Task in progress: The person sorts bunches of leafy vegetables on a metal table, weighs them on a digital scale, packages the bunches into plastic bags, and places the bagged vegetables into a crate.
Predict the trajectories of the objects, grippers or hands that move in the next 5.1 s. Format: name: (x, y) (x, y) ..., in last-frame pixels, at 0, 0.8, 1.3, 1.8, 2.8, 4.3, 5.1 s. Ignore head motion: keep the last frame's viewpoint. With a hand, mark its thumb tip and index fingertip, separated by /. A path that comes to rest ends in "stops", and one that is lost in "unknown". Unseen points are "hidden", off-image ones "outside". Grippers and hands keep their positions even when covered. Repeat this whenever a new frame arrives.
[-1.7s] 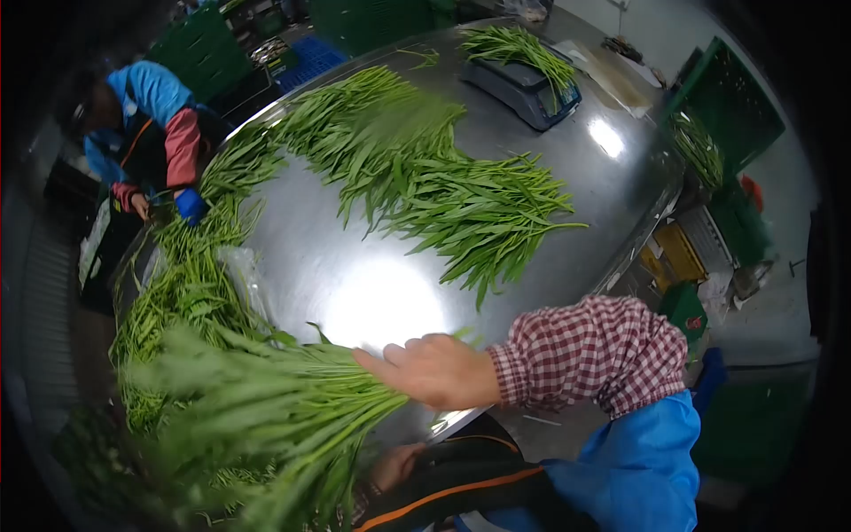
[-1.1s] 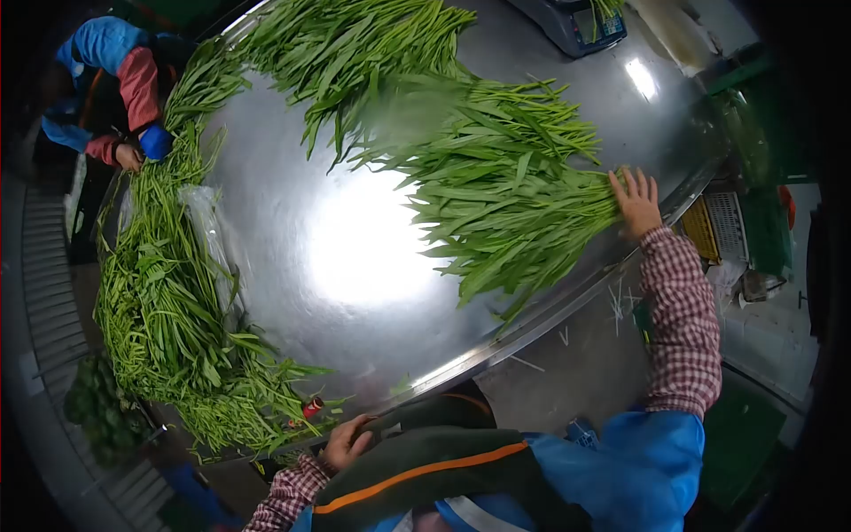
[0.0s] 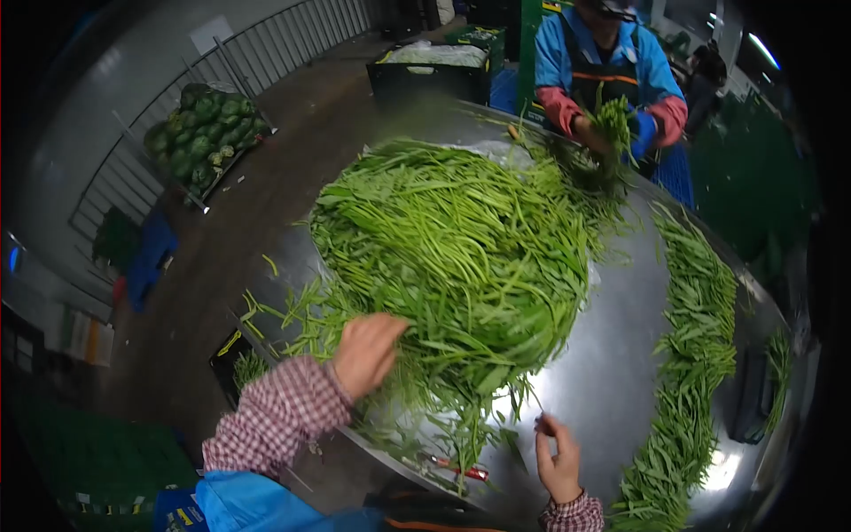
bunch of water spinach: hidden hidden hidden hidden (471, 347) (278, 357) (412, 429)
red-handled knife: (459, 468) (459, 468) (459, 468) (459, 468) (459, 468) (456, 465) (525, 502)

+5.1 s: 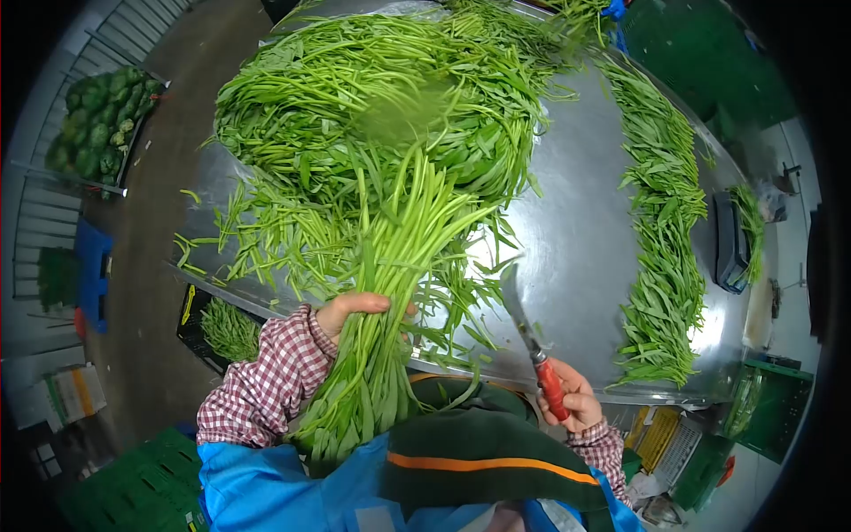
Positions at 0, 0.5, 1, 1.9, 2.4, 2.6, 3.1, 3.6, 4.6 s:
bunch of water spinach: (386, 299) (400, 309) (406, 314) (294, 228) (561, 259) (590, 198) (569, 215) (551, 303) (644, 321)
red-handled knife: (539, 359) (511, 292) (470, 293) (469, 329) (457, 333) stops
left hand: (382, 303)/(410, 292) (407, 306)/(434, 299) (421, 309)/(445, 308) (359, 248)/(378, 212) (576, 164)/(586, 70) (604, 151)/(611, 88) (575, 242)/(565, 208) (416, 258)/(411, 247) (484, 256)/(473, 200)
right hand: (564, 394)/(541, 355) (512, 335)/(517, 305) (474, 314)/(479, 291) (478, 353)/(482, 325) (566, 367)/(609, 209) (585, 304)/(619, 203) (594, 288)/(650, 232) (594, 358)/(580, 311) (678, 369)/(691, 335)

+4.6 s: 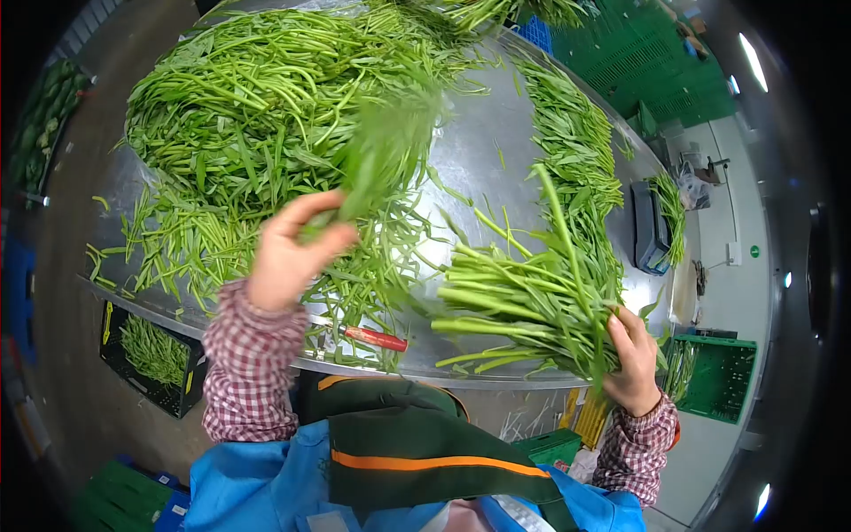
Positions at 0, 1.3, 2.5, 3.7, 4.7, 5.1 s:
bunch of water spinach: (552, 306) (556, 306) (590, 312) (582, 338) (578, 345) (575, 354)
left hand: (364, 247)/(354, 191) (344, 179)/(345, 152) (386, 192)/(386, 174) (388, 232)/(405, 181) (389, 196)/(413, 181) (410, 244)/(427, 221)
right hand: (597, 351)/(607, 316) (585, 362)/(565, 309) (622, 369)/(577, 338) (628, 389)/(581, 348) (605, 387)/(568, 339) (606, 390)/(570, 340)

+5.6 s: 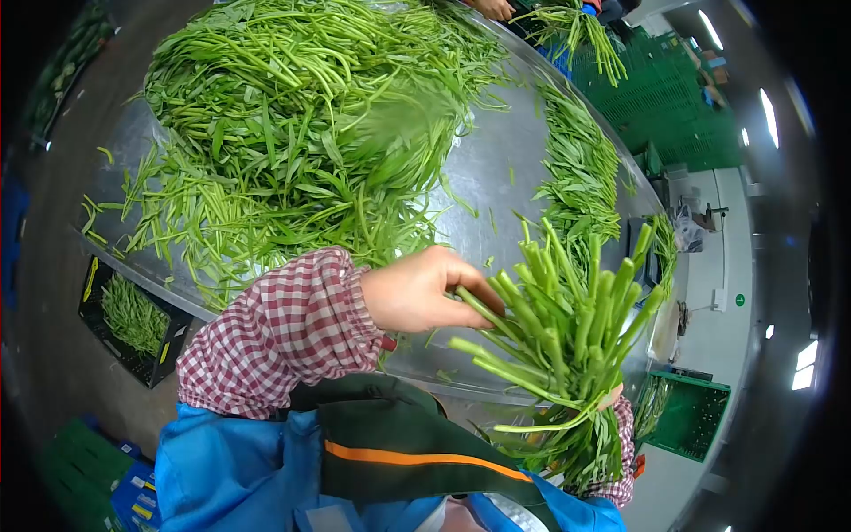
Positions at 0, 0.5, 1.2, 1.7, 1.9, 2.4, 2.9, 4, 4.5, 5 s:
bunch of water spinach: (572, 362) (562, 368) (554, 364) (541, 343) (543, 339) (540, 330) (545, 329) (552, 359) (553, 358) (559, 356)
left hand: (487, 327)/(498, 311) (384, 205)/(389, 173) (482, 309)/(493, 291) (451, 301)/(459, 290) (425, 316)/(439, 278) (369, 235)/(375, 231) (414, 262)/(415, 242) (445, 267)/(456, 254) (453, 320)/(458, 306) (349, 301)/(363, 266)
right hand: (587, 407)/(557, 355) (588, 418)/(565, 364) (587, 419)/(562, 366) (576, 409)/(575, 342) (585, 406)/(582, 341) (581, 397)/(586, 335) (582, 404)/(589, 343) (579, 401)/(598, 377) (582, 400)/(598, 384) (593, 393)/(580, 380)

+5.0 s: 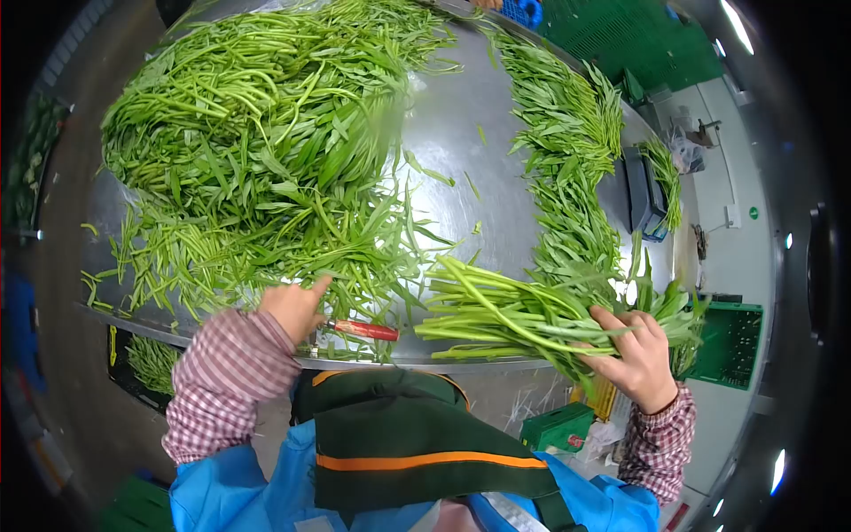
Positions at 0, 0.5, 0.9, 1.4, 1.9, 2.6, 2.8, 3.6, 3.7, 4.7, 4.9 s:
bunch of water spinach: (552, 319) (476, 288) (487, 292) (478, 277) (486, 269) (542, 198) (474, 252) (468, 250) stops
left hand: (328, 305)/(334, 268) (452, 352)/(456, 342) (458, 351)/(462, 333) (458, 344)/(463, 331) (446, 320)/(443, 304) (513, 245)/(507, 245) (469, 310)/(468, 306) (465, 315)/(477, 307) (464, 312)/(474, 308) (459, 306)/(467, 305) (454, 304)/(461, 307)
right hand: (600, 354)/(580, 343) (537, 314)/(534, 275) (482, 337)/(483, 329) (471, 344)/(467, 333) (489, 342)/(494, 326) (551, 278)/(549, 269) (477, 308)/(468, 302) (492, 291)/(488, 291) (499, 294)/(494, 293) (473, 296)/(477, 298) (472, 312)/(476, 313)

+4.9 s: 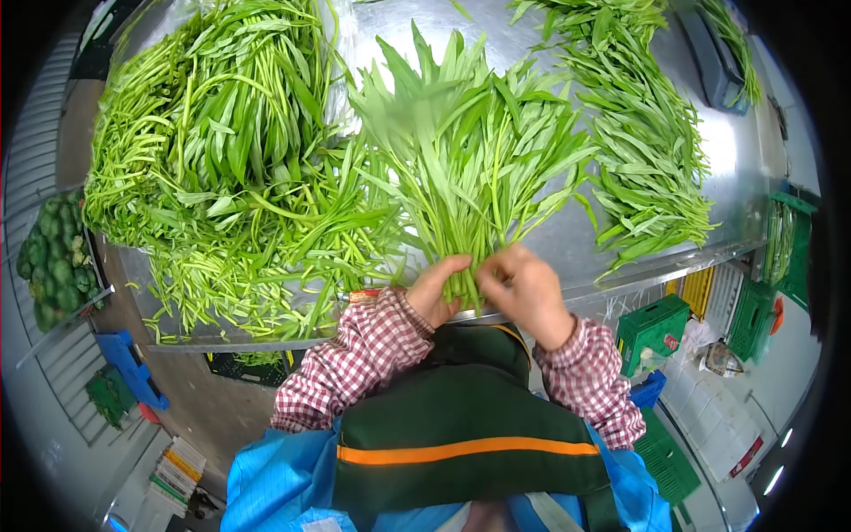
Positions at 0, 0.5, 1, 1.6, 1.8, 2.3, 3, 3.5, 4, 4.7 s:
bunch of water spinach: (463, 180) (471, 171) (341, 19) hidden hidden (698, 299) (721, 379) (761, 371) (752, 274) (801, 184)
left hand: (467, 260)/(482, 256) (477, 263)/(478, 253) (408, 221)/(401, 191) unknown
right hand: (486, 275)/(493, 272) (484, 291)/(487, 281) (429, 338)/(416, 311) (564, 328)/(551, 270) (769, 223)/(719, 126) (639, 351)/(642, 276) (700, 384)/(704, 369) (727, 403)/(743, 381) (761, 315)/(765, 301) (797, 212)/(791, 204)

